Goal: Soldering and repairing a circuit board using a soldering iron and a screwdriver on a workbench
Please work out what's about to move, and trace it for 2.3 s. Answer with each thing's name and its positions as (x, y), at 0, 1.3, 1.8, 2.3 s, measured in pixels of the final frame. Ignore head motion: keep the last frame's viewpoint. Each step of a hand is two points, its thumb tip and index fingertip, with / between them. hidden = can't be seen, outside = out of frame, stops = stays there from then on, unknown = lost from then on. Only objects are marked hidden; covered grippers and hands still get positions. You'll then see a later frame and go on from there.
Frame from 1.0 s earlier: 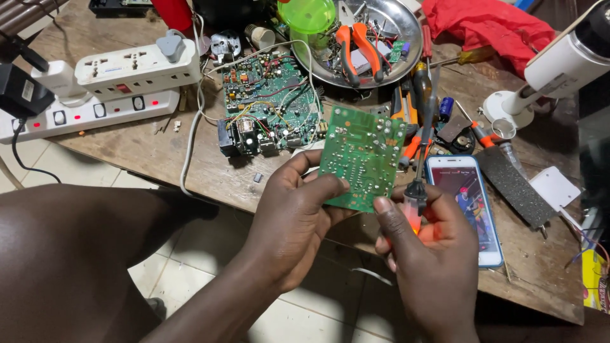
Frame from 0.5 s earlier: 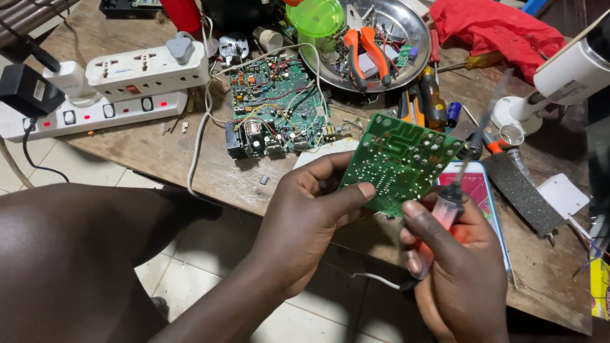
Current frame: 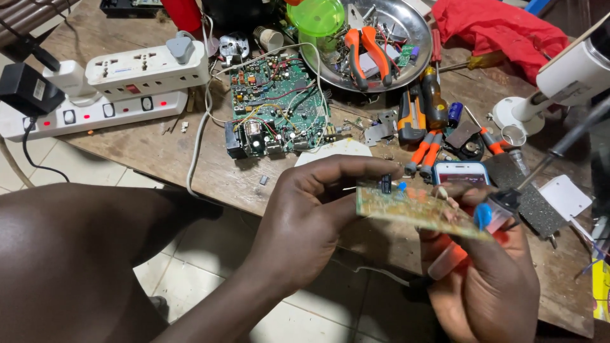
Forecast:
small green circuit board: (419, 210) (425, 171) (423, 179) (438, 223)
soldering iron with glowing red translucent handle: (505, 203) (495, 200) (508, 215) (534, 227)
left hand: (377, 200)/(395, 172) (378, 196)/(391, 156) (367, 194)/(375, 154) (371, 212)/(382, 176)
right hand: (456, 223)/(468, 201) (447, 224)/(459, 205) (447, 228)/(462, 211) (469, 236)/(493, 220)

